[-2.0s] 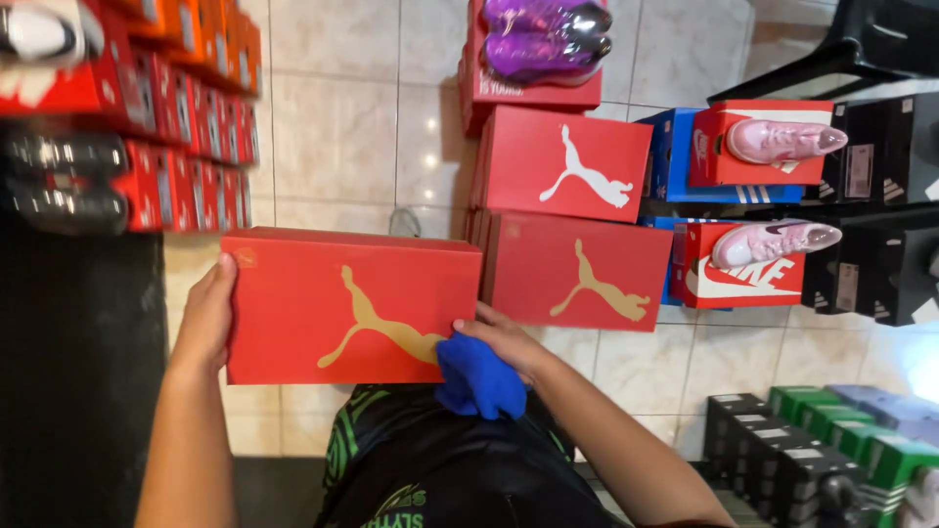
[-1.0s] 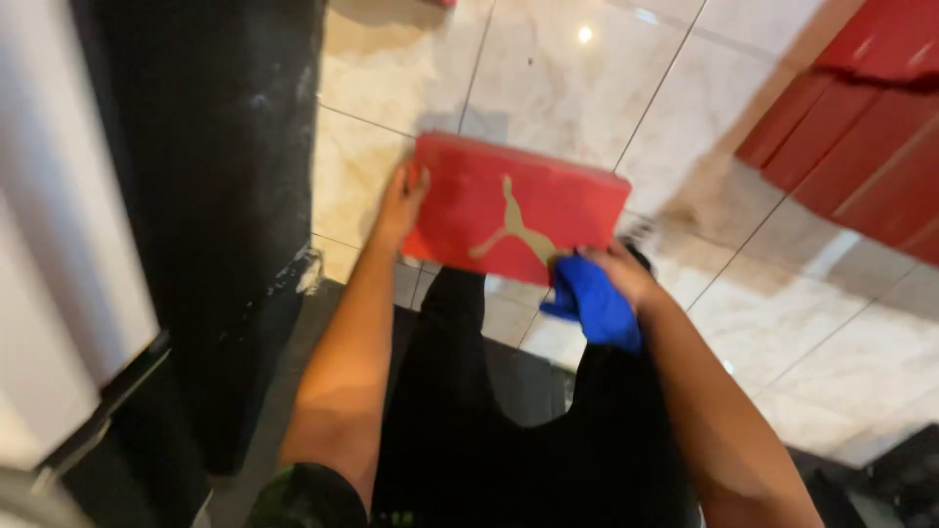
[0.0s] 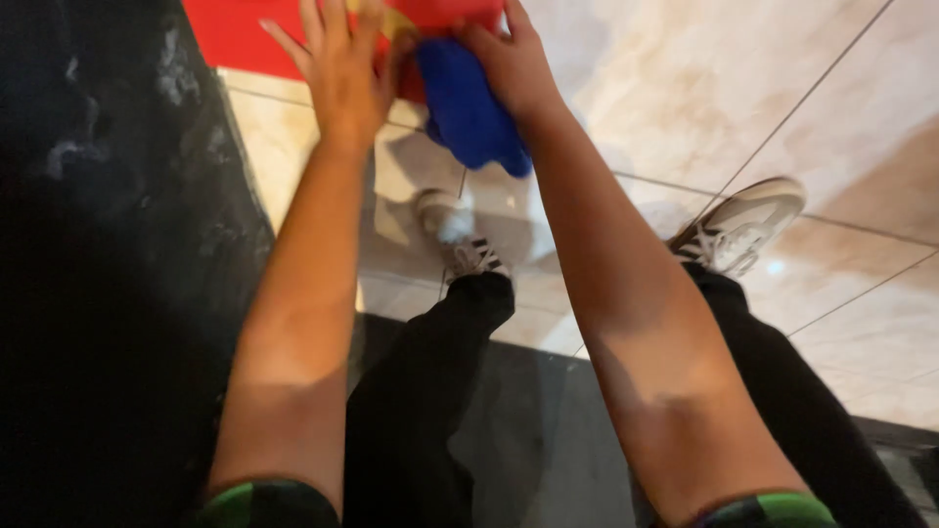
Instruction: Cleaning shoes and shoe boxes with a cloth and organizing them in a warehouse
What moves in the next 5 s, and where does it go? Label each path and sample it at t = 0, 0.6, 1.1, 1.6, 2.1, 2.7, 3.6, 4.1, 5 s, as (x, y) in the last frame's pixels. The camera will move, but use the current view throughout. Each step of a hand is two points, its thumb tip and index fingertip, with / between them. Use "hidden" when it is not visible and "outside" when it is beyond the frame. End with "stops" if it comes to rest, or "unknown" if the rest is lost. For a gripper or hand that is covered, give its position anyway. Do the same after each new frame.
blue cloth: (469, 106) (500, 138) outside hidden hidden hidden hidden hidden outside
red shoe box with gold Puma logo: (345, 32) outside outside stops
right hand: (456, 27)/(469, 8) (506, 71)/(493, 74) outside unknown

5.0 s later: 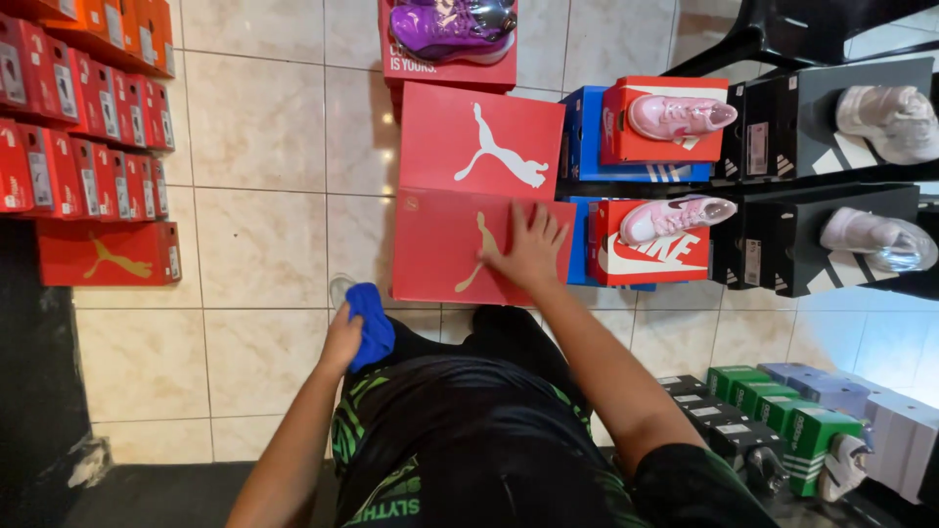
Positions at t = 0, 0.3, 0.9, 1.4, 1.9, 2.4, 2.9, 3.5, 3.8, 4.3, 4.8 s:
blue cloth: (370, 326) (384, 304) (463, 319) (456, 333) (526, 333) (692, 321) (564, 303) (503, 343) (385, 405) (329, 386) (280, 335)
red shoe box with gold Puma logo: (481, 249) (480, 242) (477, 303) (474, 295) (477, 290) (480, 268) (486, 249) (420, 276) (231, 307) (144, 338) (162, 281)
left hand: (364, 314)/(361, 296) (372, 297)/(371, 277) (467, 315)/(462, 287) (403, 316)/(390, 295) (396, 316)/(395, 288) (373, 276)/(389, 270) (410, 250)/(390, 248) (313, 273)/(303, 252) (110, 334)/(114, 308) (50, 368)/(53, 352) (110, 299)/(105, 287)
right hand: (482, 261)/(516, 198) (498, 229)/(510, 194) (464, 347)/(477, 270) (470, 337)/(450, 308) (517, 330)/(504, 309) (658, 263)/(625, 283) (563, 267)/(574, 253) (483, 313)/(490, 286) (384, 382)/(386, 310) (279, 365)/(303, 309) (251, 323)/(269, 294)

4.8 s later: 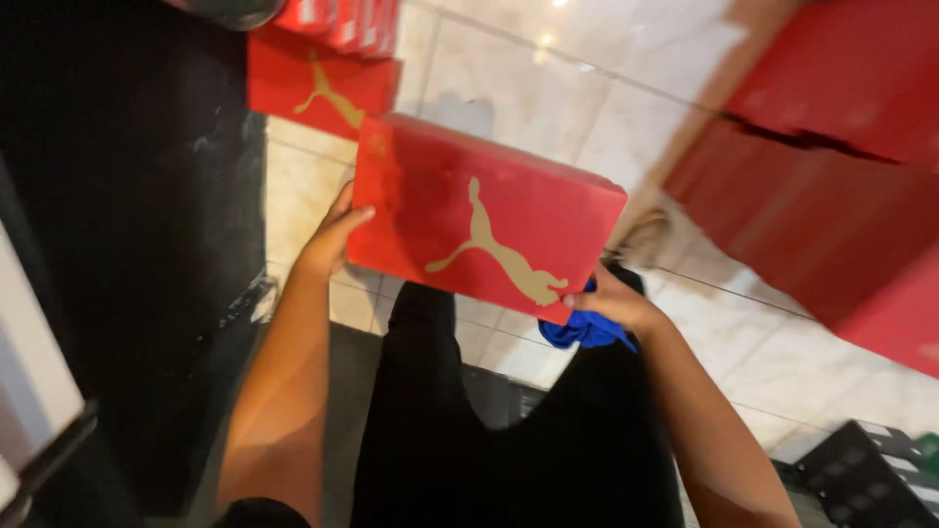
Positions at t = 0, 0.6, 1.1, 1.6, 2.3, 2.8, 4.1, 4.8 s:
blue cloth: (587, 326) (407, 186) (384, 173) (387, 167) (842, 377) outside outside outside
red shoe box with gold Puma logo: (481, 220) (333, 134) (293, 124) (289, 118) (310, 98) stops
red shoe box with gold Puma logo: (898, 315) (898, 315) (898, 315) (898, 315) (898, 315) (898, 315) outside outside
left hand: (377, 202)/(359, 171) (255, 96)/(255, 94) (304, 107)/(273, 87) (309, 103)/(292, 91) (854, 422)/(875, 393) (857, 244)/(849, 214) (861, 254)/(833, 227) (878, 257)/(854, 229)
right hand: (559, 301)/(562, 246) (380, 167)/(394, 132) (353, 152)/(366, 113) (379, 145)/(388, 143) (825, 427)/(867, 400) (925, 283)/outside outside outside

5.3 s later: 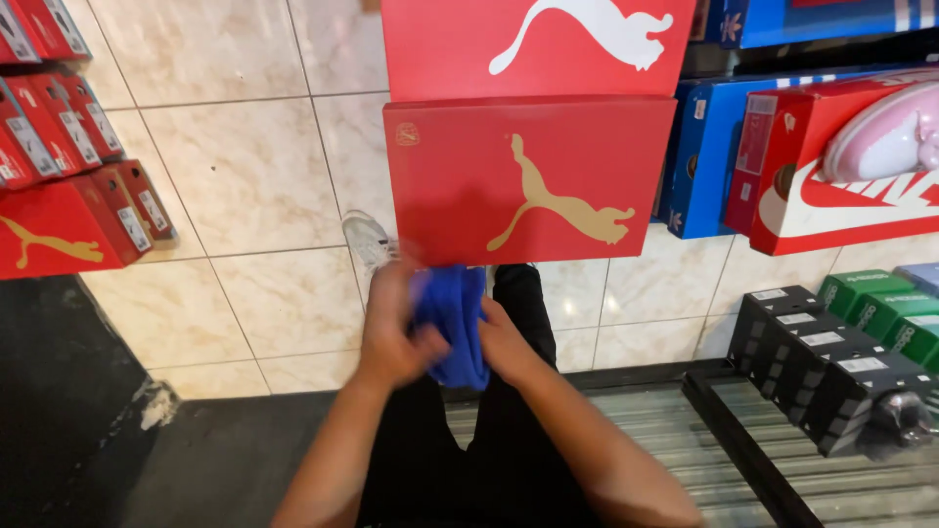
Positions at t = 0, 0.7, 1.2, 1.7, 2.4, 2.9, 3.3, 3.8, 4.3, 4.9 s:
blue cloth: (452, 323) (375, 140) (395, 301) (412, 424) (514, 269) (605, 281) (740, 435) (574, 227) (537, 277) (298, 362)
red shoe box with gold Puma logo: (525, 180) (528, 177) (522, 179) (525, 262) (526, 268) (525, 258) (526, 211) (522, 191) (480, 213) (212, 313)
left hand: (432, 302)/(406, 249) (376, 118)/(374, 109) (389, 278)/(388, 264) (357, 397)/(367, 363) (401, 345)/(400, 311) (409, 342)/(405, 307) (369, 293)/(400, 277) (418, 189)/(393, 191) (381, 188)/(357, 170) (13, 329)/(64, 317)
right hand: (461, 285)/(455, 260) (549, 161)/(573, 108) (548, 150)/(574, 87) (606, 365)/(625, 344) (511, 306)/(495, 269) (591, 306)/(584, 283) (799, 439)/(750, 361) (604, 207)/(625, 176) (565, 269)/(590, 246) (312, 348)/(331, 314)

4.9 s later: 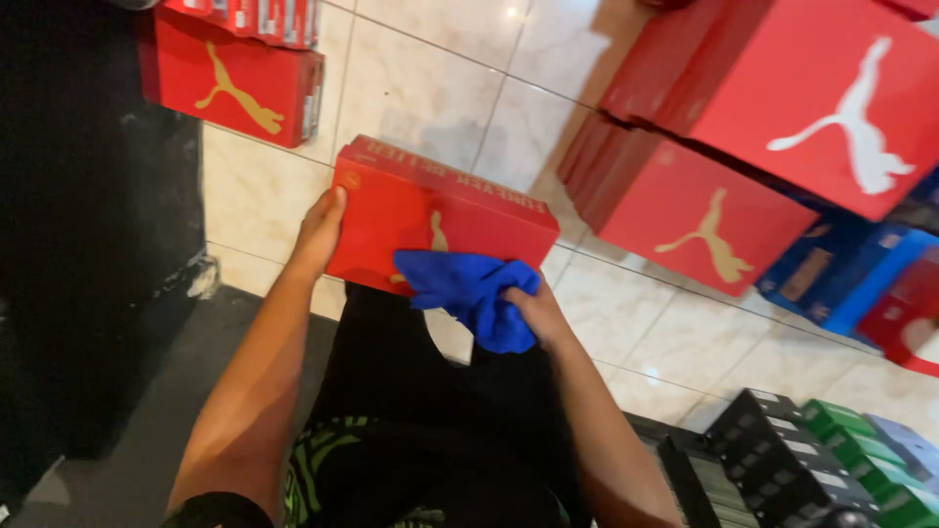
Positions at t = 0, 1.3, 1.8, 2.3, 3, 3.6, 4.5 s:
blue cloth: (472, 295) (287, 155) (604, 294) (730, 210) (674, 168) (659, 156) (720, 310)
red shoe box with gold Puma logo: (437, 227) (208, 85) (252, 101) stops
red shoe box with gold Puma logo: (701, 220) (701, 220) (701, 220) (701, 220) (705, 226) (695, 239) (688, 229)
left hand: (345, 177)/(344, 180) (193, 90)/(176, 66) (590, 285)/(596, 268) (622, 198)/(619, 156) (668, 206)/(633, 174) (652, 213)/(625, 180) (648, 211)/(626, 180)
right hand: (499, 289)/(510, 268) (313, 173)/(315, 165) (577, 323)/(643, 291) (681, 204)/(733, 191) (666, 176)/(685, 157) (664, 162)/(665, 151) (714, 309)/(706, 298)

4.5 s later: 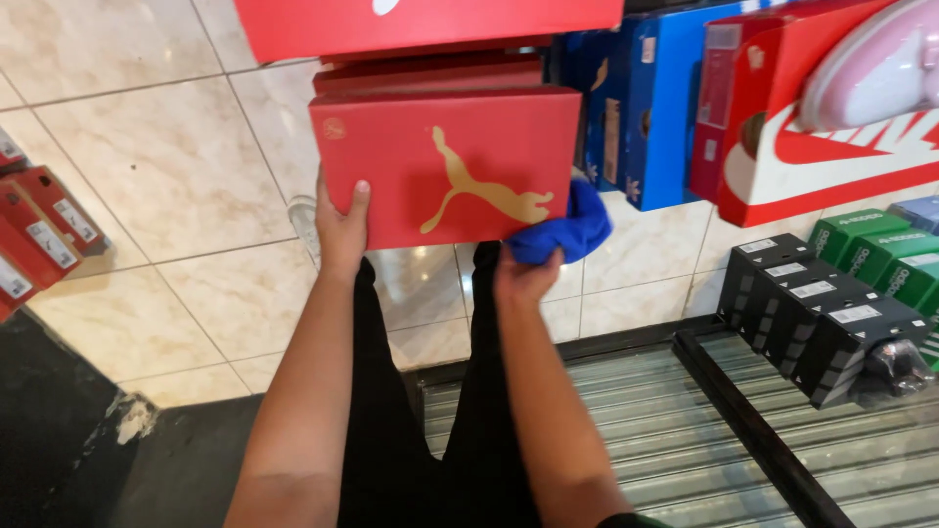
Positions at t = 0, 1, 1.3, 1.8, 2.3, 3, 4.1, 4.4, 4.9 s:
blue cloth: (563, 229) (329, 185) (327, 131) (308, 210) (298, 207) (362, 240) (432, 283) (443, 242) (555, 297)
red shoe box with gold Puma logo: (445, 167) (429, 164) (438, 164) (446, 173) (442, 172) (455, 212) (445, 210) (442, 209) (405, 182)
left hand: (369, 179)/(325, 155) (321, 179)/(323, 174) (332, 173)/(330, 165) (334, 243)/(324, 228) (333, 243)/(318, 220) (321, 282)/(323, 258) (350, 293)/(370, 283) (336, 288)/(354, 279) (271, 242)/(321, 240)
right hand: (552, 233)/(545, 221) (436, 209)/(451, 111) (433, 205)/(452, 113) (533, 184)/(574, 147) (547, 196)/(564, 175) (655, 261)/(596, 239) (451, 341)/(452, 317) (444, 305)/(432, 274) (568, 295)/(569, 268)

